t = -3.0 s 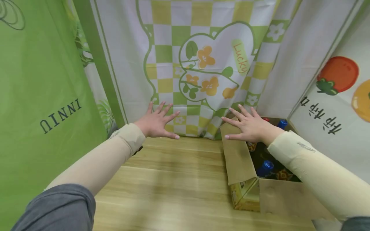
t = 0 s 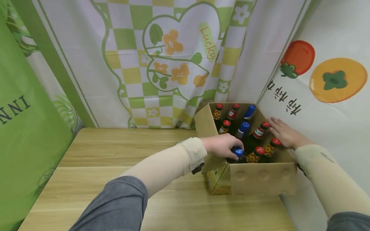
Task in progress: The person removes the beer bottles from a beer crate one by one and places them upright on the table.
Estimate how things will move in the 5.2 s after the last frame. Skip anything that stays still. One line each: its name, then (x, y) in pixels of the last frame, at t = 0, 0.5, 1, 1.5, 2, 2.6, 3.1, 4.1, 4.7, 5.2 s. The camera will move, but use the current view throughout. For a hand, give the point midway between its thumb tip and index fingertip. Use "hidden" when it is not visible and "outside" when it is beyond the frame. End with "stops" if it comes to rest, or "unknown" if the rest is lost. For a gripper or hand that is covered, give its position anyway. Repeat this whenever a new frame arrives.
clear beer bottle with blue cap: (235, 157) (236, 153) (241, 140) (238, 113) (183, 106) (173, 116) (174, 122) (175, 123) (176, 116) (176, 116)
left hand: (242, 156) (246, 144) (258, 118) (250, 68) (195, 71) (178, 95) (179, 101) (179, 100) (222, 109) (233, 127)

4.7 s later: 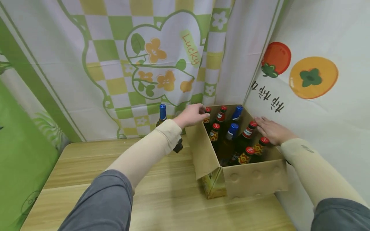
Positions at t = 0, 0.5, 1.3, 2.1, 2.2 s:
green beer bottle with red cap: (213, 137) (214, 137) (214, 138) (219, 127) (218, 122)
left hand: (210, 112) (221, 129) (220, 130) (227, 98) (225, 88)

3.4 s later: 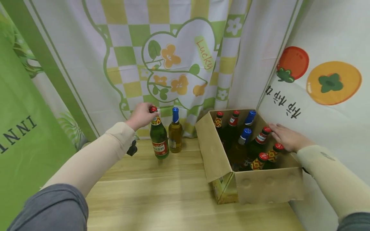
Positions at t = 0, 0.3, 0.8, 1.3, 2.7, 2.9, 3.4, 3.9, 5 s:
green beer bottle with red cap: (159, 136) (158, 134) (159, 135) (161, 134) (175, 124) stops
green beer bottle with red cap: (218, 123) (218, 123) (218, 123) (218, 123) (218, 123) (218, 123) (219, 123) (220, 126) (223, 99)
left hand: (161, 113) (160, 112) (160, 114) (162, 113) (215, 97) (224, 105) (224, 118) (226, 120) (226, 65)

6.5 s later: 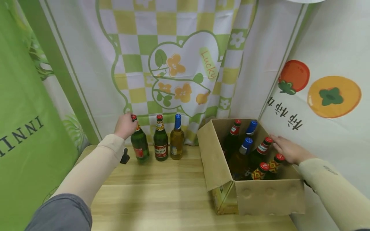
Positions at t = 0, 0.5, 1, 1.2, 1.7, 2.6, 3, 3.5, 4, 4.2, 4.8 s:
green beer bottle with red cap: (139, 141) (144, 142) (146, 141) (146, 140) (147, 141) (152, 140) stops
left hand: (139, 122) (144, 123) (147, 120) (148, 119) (148, 119) (208, 109) (256, 149) (264, 171) (267, 169) (266, 169) (261, 166)

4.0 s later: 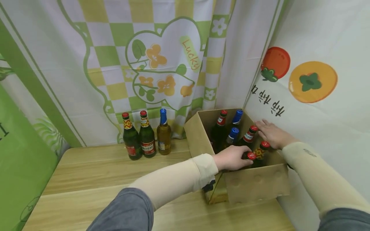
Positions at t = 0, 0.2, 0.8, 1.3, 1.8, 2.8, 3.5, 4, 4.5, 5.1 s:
green beer bottle with red cap: (249, 160) (247, 160) (243, 159) (231, 158) (231, 142) (148, 144) (112, 155) (110, 151) (113, 145) (116, 140)
left hand: (253, 158) (252, 158) (248, 156) (239, 136) (245, 105) (155, 104) (112, 123) (109, 123) (108, 118) (112, 115)

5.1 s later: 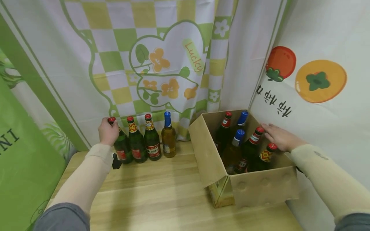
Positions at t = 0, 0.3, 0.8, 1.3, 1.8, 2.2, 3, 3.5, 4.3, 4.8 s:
clear beer bottle with blue cap: (232, 154) (232, 154) (232, 154) (232, 154) (232, 156) (232, 158) (227, 117) (162, 113) (106, 146) (99, 159)
left hand: (117, 119) (119, 111) (183, 101) (239, 126) (243, 137) (244, 139) (230, 78) (167, 70) (102, 114) (92, 133)

